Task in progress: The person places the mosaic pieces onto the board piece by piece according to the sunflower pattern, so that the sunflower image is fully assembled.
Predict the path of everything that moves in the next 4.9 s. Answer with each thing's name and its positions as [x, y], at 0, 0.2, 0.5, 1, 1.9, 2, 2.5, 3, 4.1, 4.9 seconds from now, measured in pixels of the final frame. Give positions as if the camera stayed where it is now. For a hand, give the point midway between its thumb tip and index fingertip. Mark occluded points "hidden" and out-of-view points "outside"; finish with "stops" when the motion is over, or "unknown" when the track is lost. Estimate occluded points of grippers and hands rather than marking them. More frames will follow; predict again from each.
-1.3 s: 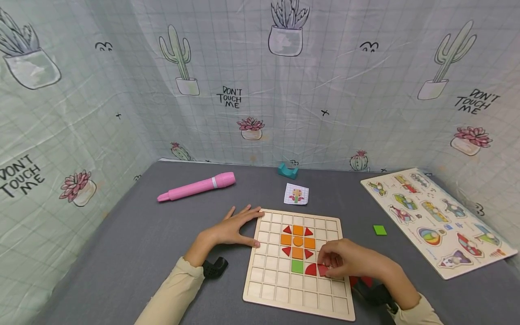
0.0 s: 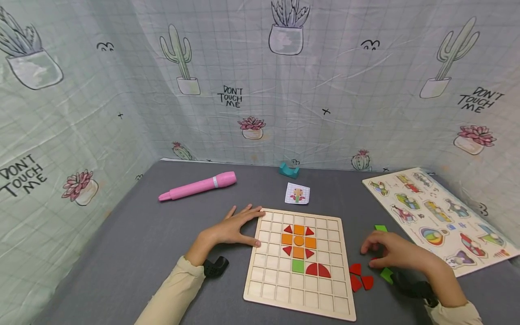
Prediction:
red quarter-circle tile: [375, 262] [375, 262] [373, 259] [365, 252] [356, 251] [353, 250] [337, 251] [312, 255] [284, 261] [283, 262]
right hand: [365, 260] [371, 262] [371, 261] [360, 256] [349, 253] [346, 253] [331, 254] [307, 257] [279, 266] [279, 266]

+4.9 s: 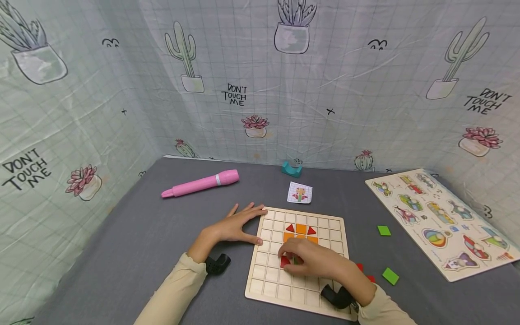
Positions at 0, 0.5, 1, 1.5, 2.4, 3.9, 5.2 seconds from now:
red quarter-circle tile: [359, 267] [359, 267] [359, 267] [359, 267] [355, 262] [299, 257] [274, 261]
right hand: [281, 265] [304, 264] [330, 263] [353, 265] [352, 266] [295, 261] [271, 264]

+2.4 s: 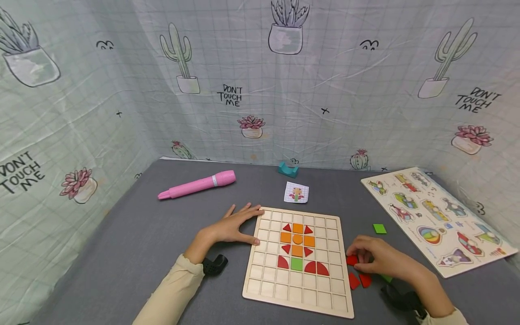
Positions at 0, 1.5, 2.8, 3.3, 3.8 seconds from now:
red quarter-circle tile: [352, 260] [295, 256] [271, 260] stops
right hand: [349, 264] [292, 260] [268, 264] [268, 264] [286, 258]

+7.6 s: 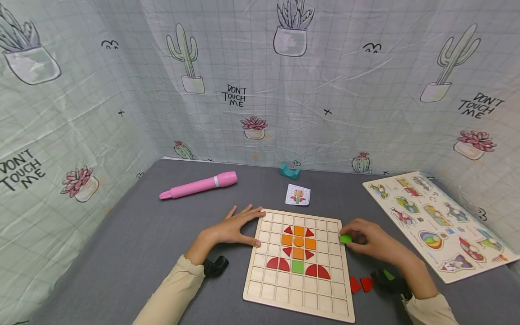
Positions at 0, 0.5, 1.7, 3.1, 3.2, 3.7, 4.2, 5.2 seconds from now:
green square tile: [346, 239] [333, 246] [302, 279] [297, 281] stops
red quarter-circle tile: [354, 285] [354, 285] [354, 285] [354, 285] [354, 285] [354, 285] [355, 284] [355, 271]
right hand: [342, 241] [329, 249] [300, 286] [316, 284] [322, 282] [349, 285] [349, 287] [353, 274]

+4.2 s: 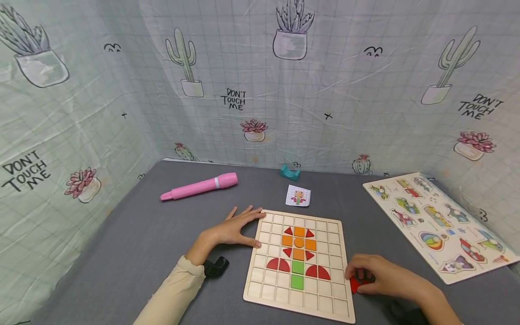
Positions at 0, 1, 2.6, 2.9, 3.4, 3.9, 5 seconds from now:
red quarter-circle tile: [355, 284] [355, 271] [361, 270] [360, 270] [358, 270] [339, 279] [310, 284]
right hand: [349, 287] [352, 275] [354, 274] [355, 273] [353, 272] [331, 284] [308, 290]

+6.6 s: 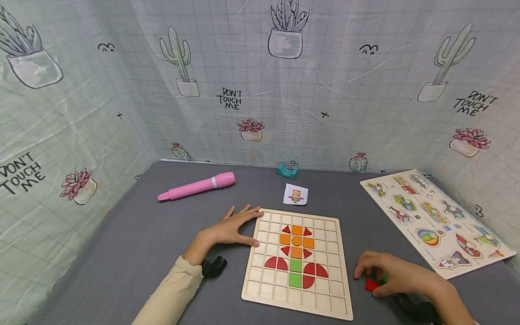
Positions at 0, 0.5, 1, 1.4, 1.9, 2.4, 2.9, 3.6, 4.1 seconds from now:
red quarter-circle tile: [371, 284] [362, 276] [358, 272] [351, 266] [328, 268] [306, 268] [287, 275] [283, 277] [282, 278]
right hand: [361, 288] [355, 282] [354, 278] [346, 271] [324, 274] [300, 275] [282, 281] stops

